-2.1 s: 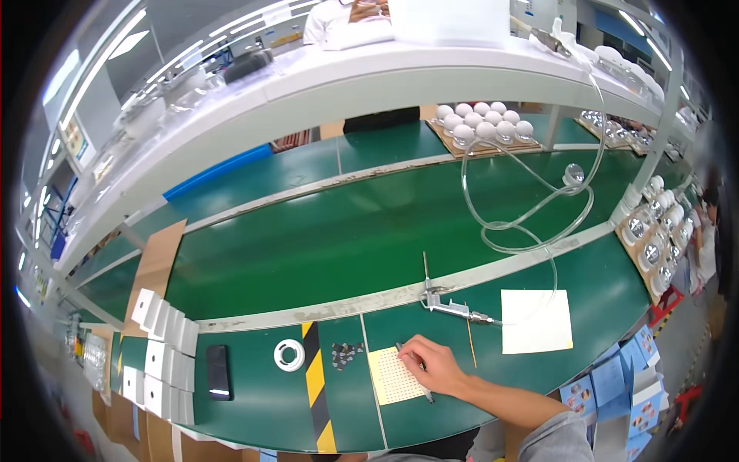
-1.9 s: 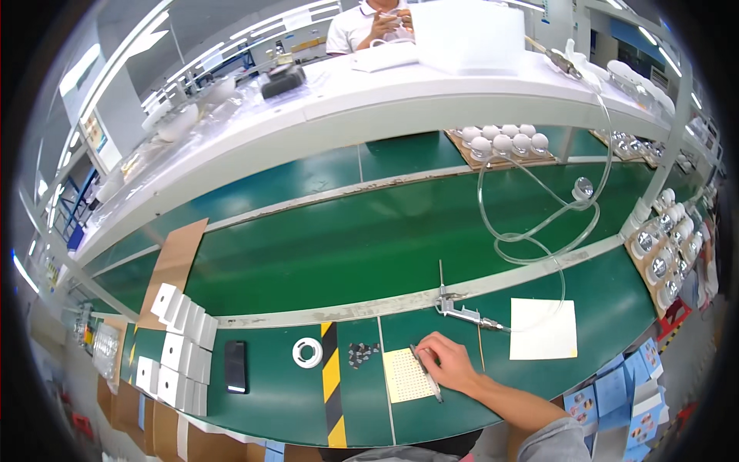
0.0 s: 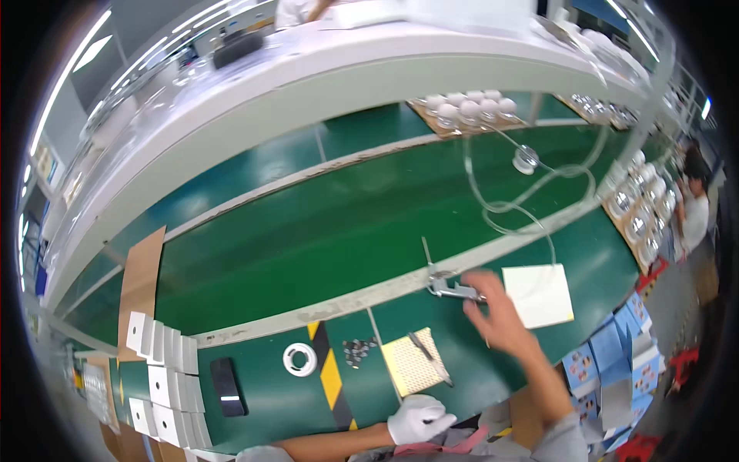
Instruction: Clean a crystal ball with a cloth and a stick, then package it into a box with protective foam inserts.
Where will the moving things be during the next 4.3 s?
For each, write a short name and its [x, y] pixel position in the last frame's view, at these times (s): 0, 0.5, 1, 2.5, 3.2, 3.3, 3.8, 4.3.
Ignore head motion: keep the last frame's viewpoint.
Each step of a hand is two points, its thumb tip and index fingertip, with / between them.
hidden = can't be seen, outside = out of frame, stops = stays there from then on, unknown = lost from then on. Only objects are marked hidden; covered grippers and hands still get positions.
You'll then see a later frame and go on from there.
crystal ball with white shell: [527, 157] [514, 156] [510, 172] [356, 396] [354, 408] [349, 406] [358, 425] [352, 416]
white plastic ring base: [523, 166] [505, 164] [493, 163] [378, 386] stops
metal air blow gun: [448, 289] [448, 289] [448, 289] [448, 289] [448, 289] [448, 289] [466, 304] [462, 311]
left hand: [453, 415]/[429, 422] [433, 424]/[413, 433] [472, 193]/[471, 189] [384, 415]/[357, 367] [397, 430]/[359, 380] [390, 437]/[354, 387] [387, 442]/[358, 409] [383, 427]/[358, 405]
right hand: [470, 309]/[470, 282] [506, 159]/[543, 154] [494, 177]/[535, 166] [388, 416]/[379, 361] [376, 430]/[364, 390] [399, 411]/[386, 370] [474, 312]/[469, 281] [474, 321]/[466, 292]

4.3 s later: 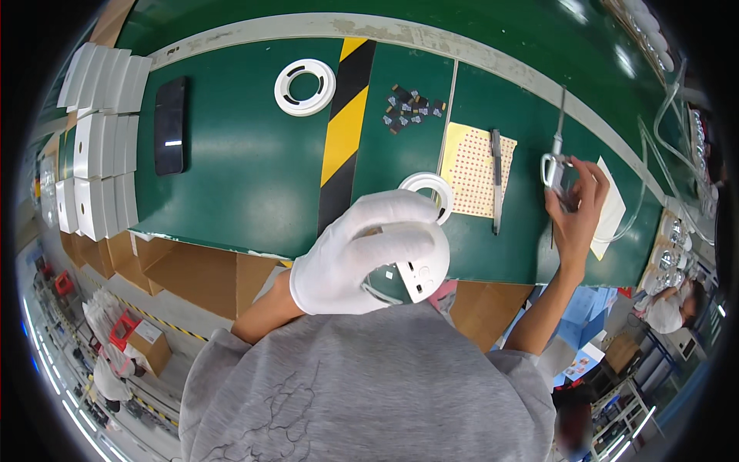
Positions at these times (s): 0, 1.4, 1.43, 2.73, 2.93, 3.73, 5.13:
crystal ball with white shell: [406, 264] [374, 154] [374, 158] [363, 204] [365, 192] [438, 217] [441, 225]
metal air blow gun: [557, 173] [480, 323] [482, 326] [471, 339] [475, 339] [534, 173] [534, 173]
left hand: [424, 282]/[429, 250] [396, 182]/[406, 130] [396, 184]/[405, 132] [371, 216]/[397, 193] [368, 214]/[387, 181] [430, 227]/[449, 202] [429, 234]/[458, 202]
right hand: [554, 192]/[573, 160] [476, 313]/[482, 295] [478, 313]/[485, 296] [474, 324]/[476, 309] [480, 319]/[484, 304] [482, 137]/[480, 120] [472, 226]/[472, 213]

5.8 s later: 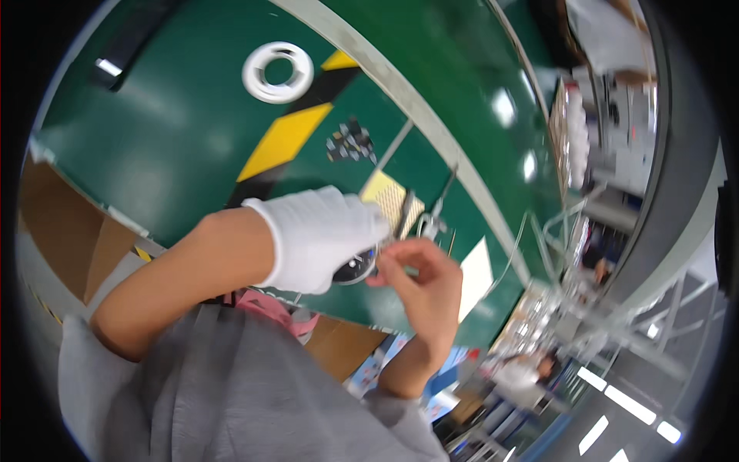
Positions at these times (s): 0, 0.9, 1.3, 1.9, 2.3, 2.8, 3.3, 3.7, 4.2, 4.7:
thin wooden stick: [451, 243] [451, 243] [451, 243] [451, 243] [451, 243] [454, 255] [475, 308] [446, 284] stops
left hand: [330, 270]/[356, 245] [340, 279]/[384, 232] [339, 282]/[385, 234] [339, 283]/[388, 236] [331, 284]/[383, 250] [336, 282]/[368, 262] [339, 281]/[370, 254] [340, 285]/[382, 245] [344, 281]/[381, 246] [346, 287]/[378, 245]
right hand: [385, 256]/[388, 246] [377, 258]/[379, 243] [375, 257]/[382, 242] [381, 250]/[376, 247] [441, 256]/[438, 252] [460, 252]/[461, 253] [463, 292]/[461, 283] [445, 287]/[419, 268] stops

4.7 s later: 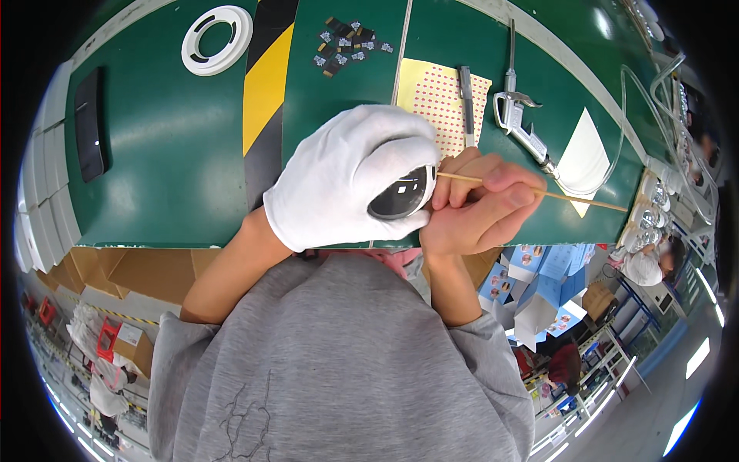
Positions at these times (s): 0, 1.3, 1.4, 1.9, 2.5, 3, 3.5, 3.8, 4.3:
crystal ball with white shell: [403, 189] [397, 260] [387, 261] [384, 260] [381, 267] [385, 253] [365, 284] [370, 287] [402, 280]
thin wooden stick: [532, 191] [473, 233] [465, 238] [467, 254] [468, 263] [478, 265] [459, 272] [453, 283] [480, 322]
left hand: [414, 216]/[429, 155] [409, 280]/[464, 233] [404, 290]/[451, 222] [393, 336]/[446, 210] [386, 353]/[434, 206] [390, 350]/[415, 191] [391, 327]/[393, 253] [383, 358]/[424, 290] [412, 369]/[430, 206]
right hand: [535, 197]/[492, 175] [434, 263]/[417, 180] [428, 271]/[415, 189] [483, 277]/[389, 198] [421, 329]/[423, 197] [356, 319]/[474, 220] [463, 298]/[415, 183] [384, 345]/[401, 196] [369, 315]/[451, 311]

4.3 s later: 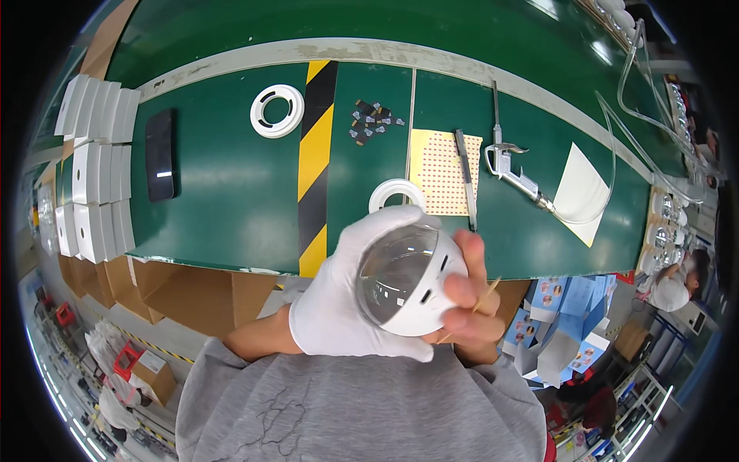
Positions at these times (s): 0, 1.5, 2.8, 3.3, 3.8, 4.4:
crystal ball with white shell: [411, 281] [423, 263] [409, 167] [412, 174] [418, 169] [422, 172]
thin wooden stick: [471, 312] [463, 293] [451, 170] [447, 165] [454, 160] [461, 160]
left hand: [422, 363]/[422, 222] [424, 308]/[451, 224] [425, 196]/[421, 125] [425, 204]/[421, 132] [430, 198]/[426, 127] [433, 196]/[434, 132]
right hand: [389, 319]/[445, 299] [420, 324]/[459, 219] [399, 218]/[412, 137] [402, 230]/[428, 138] [406, 220]/[433, 133] [405, 214]/[437, 131]

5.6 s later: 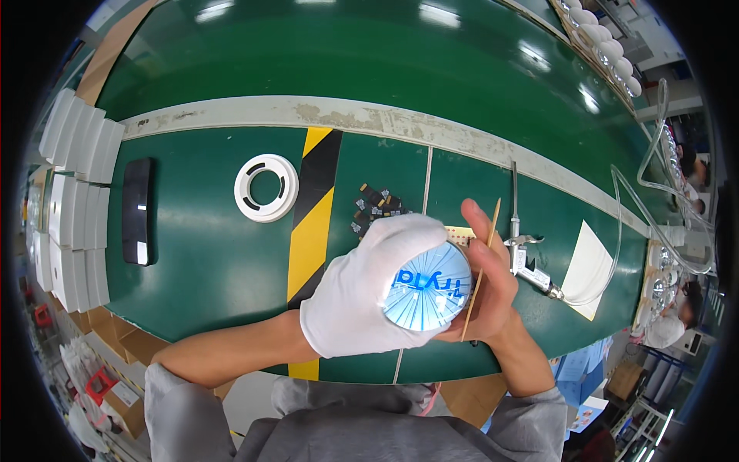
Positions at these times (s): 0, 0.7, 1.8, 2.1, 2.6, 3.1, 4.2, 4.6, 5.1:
crystal ball with white shell: [428, 288] [438, 282] [436, 303] [431, 310] [422, 310] stops
thin wooden stick: [482, 270] [484, 270] [472, 275] [468, 280] [460, 283] stops
left hand: [430, 324]/[440, 234] [445, 336]/[444, 223] [432, 330]/[447, 271] [429, 328]/[445, 258] [424, 335]/[438, 264] [424, 335]/[436, 261] [430, 325]/[439, 256] [428, 327]/[434, 259] [424, 327]/[436, 259]
right hand: [407, 319]/[463, 242] [430, 336]/[476, 236] [430, 317]/[459, 244] [421, 322]/[443, 251] [413, 323]/[432, 255] [415, 321]/[435, 254] [415, 316]/[440, 250] stops

